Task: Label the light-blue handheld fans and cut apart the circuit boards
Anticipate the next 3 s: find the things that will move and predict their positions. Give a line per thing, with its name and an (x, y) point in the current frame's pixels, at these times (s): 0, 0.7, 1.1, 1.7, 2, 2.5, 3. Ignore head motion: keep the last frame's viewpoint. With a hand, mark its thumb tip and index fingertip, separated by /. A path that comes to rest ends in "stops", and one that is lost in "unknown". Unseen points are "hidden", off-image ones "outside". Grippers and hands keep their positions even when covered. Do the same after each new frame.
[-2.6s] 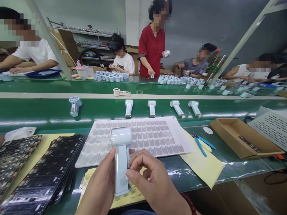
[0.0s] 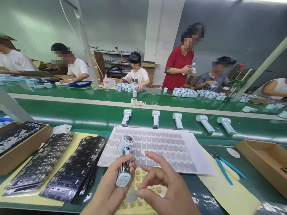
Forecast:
light-blue handheld fan: (125, 160) (121, 166) (123, 167) (132, 178) (133, 178) (136, 163) (133, 158)
small grey sticker: (132, 195) (125, 182) (126, 183) hidden hidden hidden hidden
left hand: (131, 158)/(133, 153) (128, 157)/(128, 158) (129, 159)/(128, 159) (144, 187)/(136, 171) (144, 186)/(135, 171) (132, 155)/(135, 153) (128, 151)/(130, 148)
right hand: (137, 191)/(141, 155) (127, 184)/(135, 148) (129, 186)/(137, 145) (163, 182)/(165, 188) (162, 192)/(163, 199) (139, 185)/(144, 189) (133, 176)/(136, 179)

